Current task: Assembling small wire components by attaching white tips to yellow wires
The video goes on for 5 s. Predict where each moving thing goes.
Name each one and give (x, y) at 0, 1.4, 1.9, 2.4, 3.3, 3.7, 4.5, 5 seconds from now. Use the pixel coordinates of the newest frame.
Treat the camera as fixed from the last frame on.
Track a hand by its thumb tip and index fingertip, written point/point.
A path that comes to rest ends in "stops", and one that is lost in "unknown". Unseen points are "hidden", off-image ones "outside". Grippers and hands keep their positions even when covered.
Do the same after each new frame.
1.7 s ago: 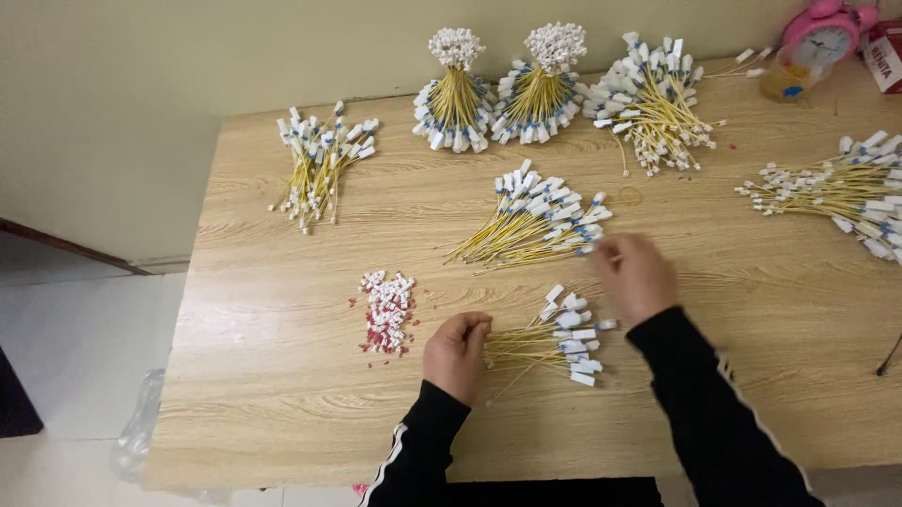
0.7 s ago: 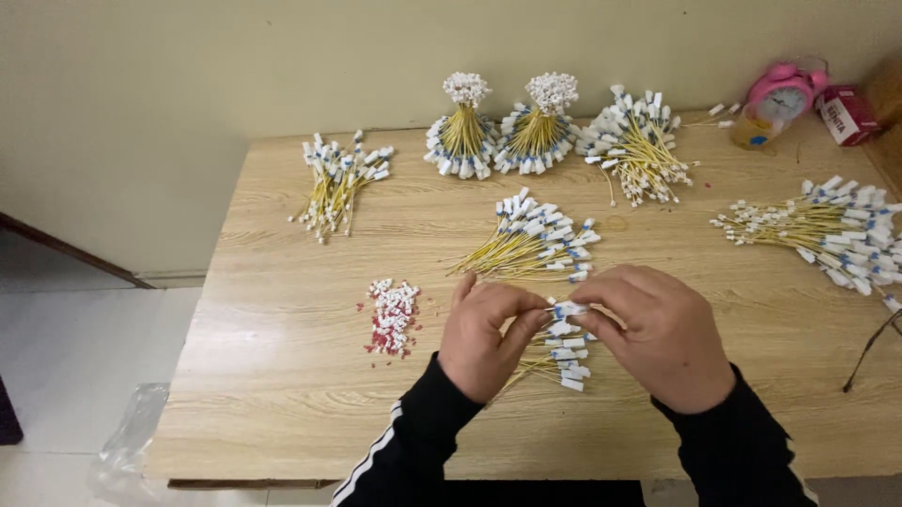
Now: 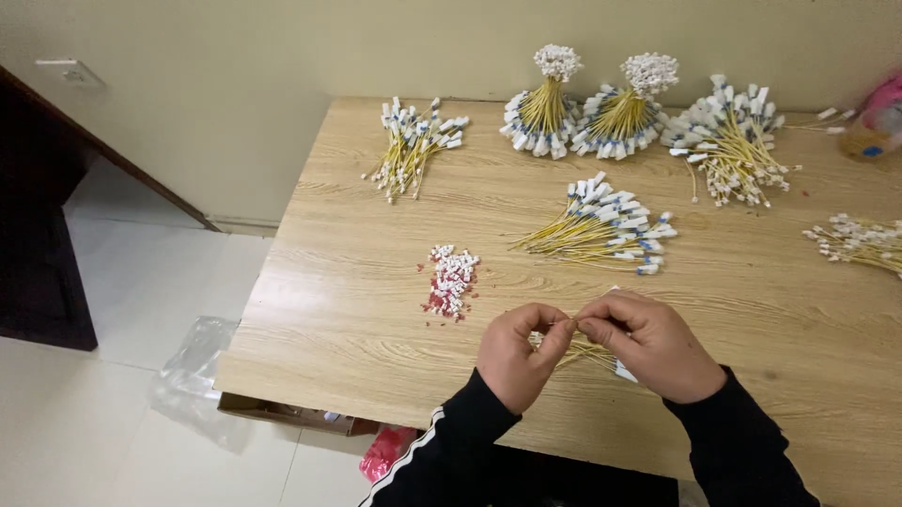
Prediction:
yellow wire with white and blue connector: (578, 324) (594, 285) (610, 294) (618, 306) (625, 309) (615, 307) (578, 305) (607, 298)
small white plastic tip: hidden hidden (544, 281) (554, 287) (565, 294) (567, 295) (558, 289) (561, 291)
left hand: (570, 323)/(571, 327) (479, 253)/(474, 251) (535, 277)/(545, 272) (547, 288)/(550, 281) (556, 292)/(563, 285) (556, 293)/(563, 287) (548, 286)/(555, 282) (550, 287)/(557, 284)
right hand: (581, 319)/(576, 324) (595, 288)/(590, 286) (580, 288)/(581, 285) (591, 298)/(591, 298) (605, 296)/(605, 302) (604, 296)/(603, 305) (597, 310)/(580, 296) (596, 292)/(599, 300)

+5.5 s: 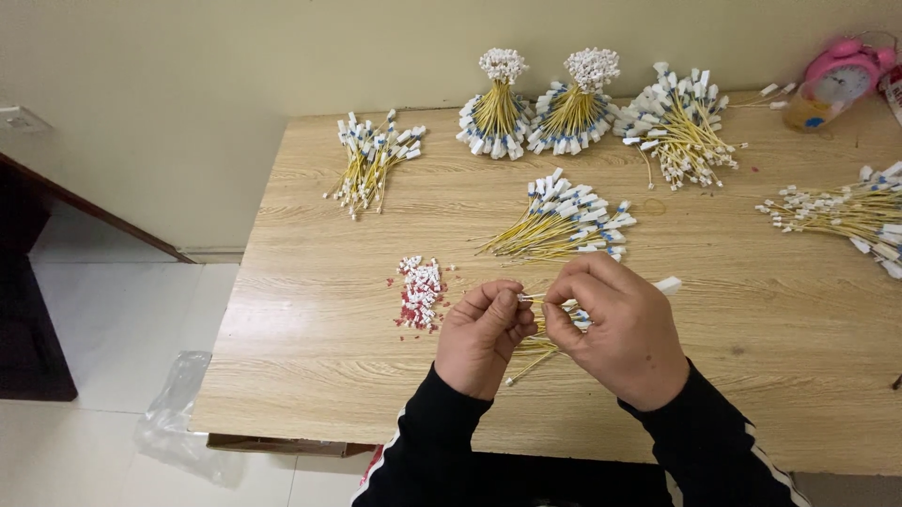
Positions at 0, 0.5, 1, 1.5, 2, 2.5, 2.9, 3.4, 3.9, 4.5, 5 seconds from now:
yellow wire with white and blue connector: hidden hidden hidden hidden (568, 261) (564, 288) (562, 288) (537, 320) (541, 292) (534, 294) (558, 303)
left hand: (509, 292)/(517, 288) (512, 295)/(519, 289) (518, 304)/(522, 299) (516, 302)/(520, 300) (508, 313)/(507, 308) (573, 302)/(562, 266) (510, 299)/(511, 300) (530, 327)/(529, 323) (455, 286)/(455, 274) (451, 271)/(447, 270) (474, 274)/(474, 267)
right hand: (554, 297)/(555, 309) (554, 295)/(554, 307) (536, 300)/(544, 309) (532, 295)/(541, 302) (603, 271)/(601, 257) (572, 297)/(566, 287) (615, 287)/(605, 279) (541, 319)/(530, 316) (546, 296)/(544, 290) (536, 294)/(531, 295) (536, 301)/(536, 301)

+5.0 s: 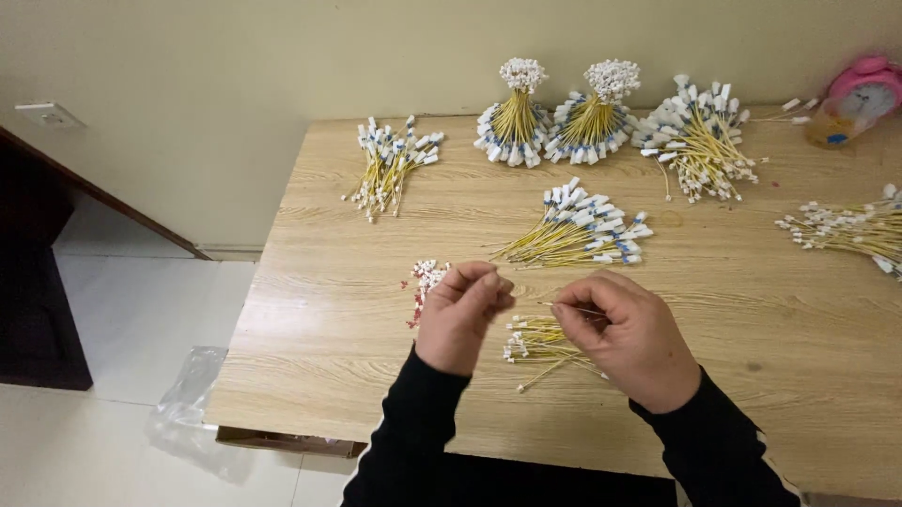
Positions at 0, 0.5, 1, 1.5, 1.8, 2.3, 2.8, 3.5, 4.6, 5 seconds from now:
yellow wire with white and blue connector: (581, 310) (581, 318) (577, 320) (569, 319) (565, 322) (540, 312) (564, 314) (568, 314) (581, 321) hidden
left hand: (495, 278)/(495, 271) (519, 300)/(529, 300) (517, 302)/(529, 302) (525, 302)/(530, 305) (527, 308)/(531, 311) (511, 296)/(518, 298) (517, 297)/(519, 293) (526, 300)/(522, 291) (519, 309)/(516, 306) (586, 268)/(571, 239)
right hand: (558, 307)/(558, 307) (553, 309)/(554, 319) (552, 310)/(552, 318) (545, 309)/(550, 319) (543, 316)/(548, 323) (544, 308)/(539, 310) (547, 307)/(553, 317) (551, 306)/(557, 318) (627, 267)/(630, 258) (601, 265)/(601, 255)

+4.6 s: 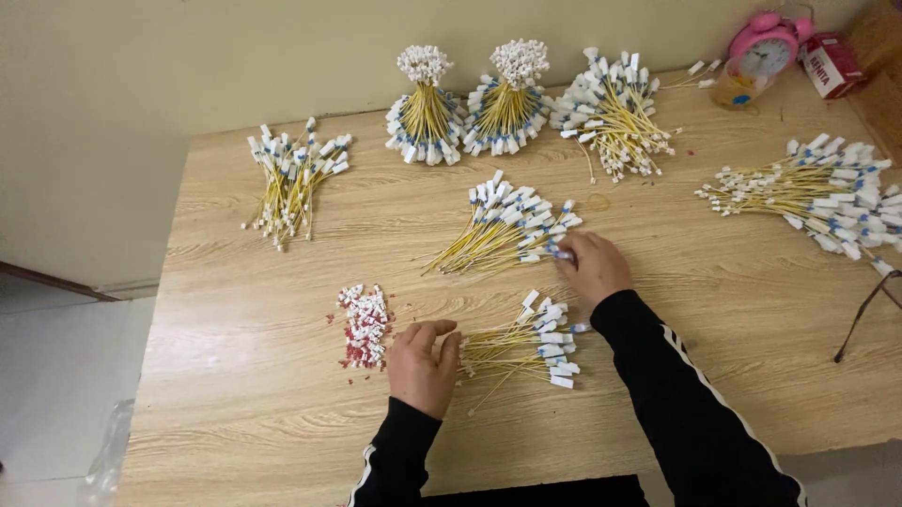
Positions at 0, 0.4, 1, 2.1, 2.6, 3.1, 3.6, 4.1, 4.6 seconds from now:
yellow wire with white and blue connector: (521, 262) (508, 287) (474, 331) (485, 305) (475, 331) (505, 364) (509, 353) stops
left hand: (456, 331)/(452, 328) (513, 300)/(493, 267) (438, 337)/(443, 337) (378, 290)/(370, 287) (433, 310)/(426, 304) (446, 344)/(451, 331) (454, 345)/(458, 326) stops
right hand: (561, 260)/(563, 250) (529, 292)/(527, 281) (481, 331)/(471, 323) (488, 308)/(483, 307) (475, 331)/(469, 328) (477, 358)/(478, 363) (486, 355)/(486, 370) stops

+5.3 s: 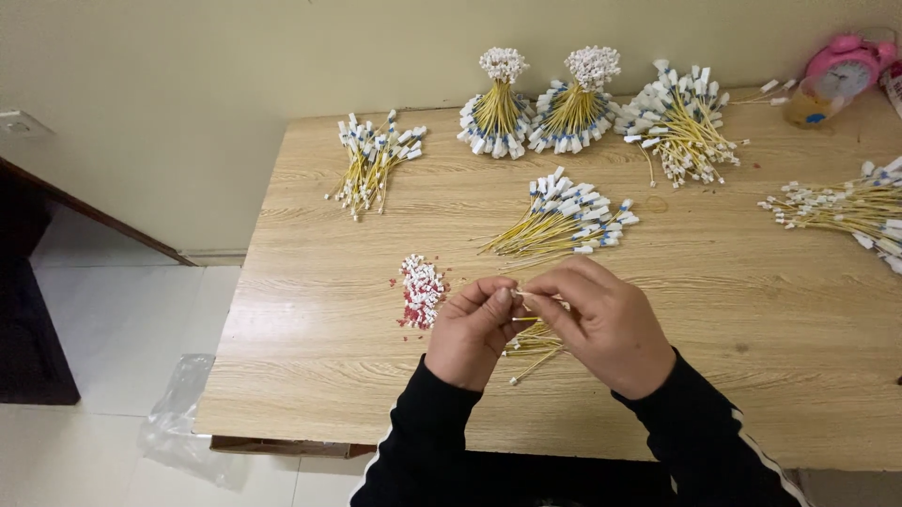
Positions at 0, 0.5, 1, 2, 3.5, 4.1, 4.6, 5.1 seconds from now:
yellow wire with white and blue connector: (541, 300) (541, 289) (541, 290) (542, 292) (569, 310) hidden hidden hidden
yellow wire with white and blue connector: hidden hidden hidden hidden hidden (650, 148) (555, 260) (517, 328)
left hand: (506, 292)/(513, 283) (499, 291)/(508, 283) (505, 294)/(512, 285) (513, 296)/(519, 286) (508, 314)/(511, 311) (542, 247)/(522, 220) (518, 285)/(521, 281) (508, 332)/(510, 336)
right hand: (533, 293)/(525, 295) (530, 309)/(528, 311) (535, 296)/(539, 302) (543, 292)/(550, 303) (623, 203)/(627, 192) (641, 170)/(662, 154) (595, 226)/(616, 207) (516, 329)/(513, 335)

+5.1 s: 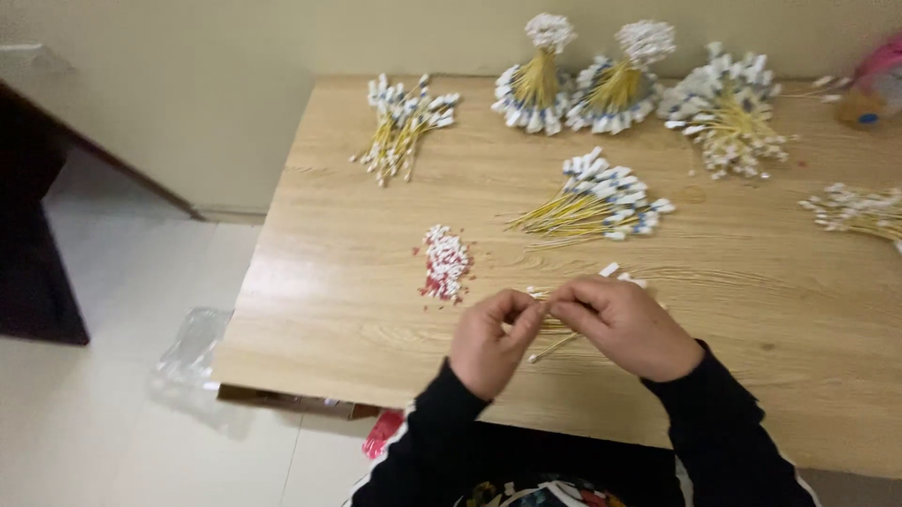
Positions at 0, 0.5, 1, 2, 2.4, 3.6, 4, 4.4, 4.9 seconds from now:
yellow wire with white and blue connector: (552, 304) (572, 281) (578, 284) (601, 290) (600, 293) (602, 287) (603, 289) (618, 282) hidden
left hand: (542, 307)/(543, 312) (514, 307)/(512, 301) (464, 264)/(460, 261) (545, 278)/(554, 269) (544, 280)/(554, 272) (543, 275)/(552, 269) (549, 279)/(557, 271) (548, 276)/(558, 272) (553, 286)/(561, 281)
right hand: (554, 305)/(549, 310) (569, 283)/(565, 284) (564, 283)/(562, 285) (583, 280)/(585, 285) (583, 279)/(582, 289) (582, 280)/(585, 283) (588, 274)/(591, 284) (595, 271)/(596, 286) (580, 282)/(588, 292)

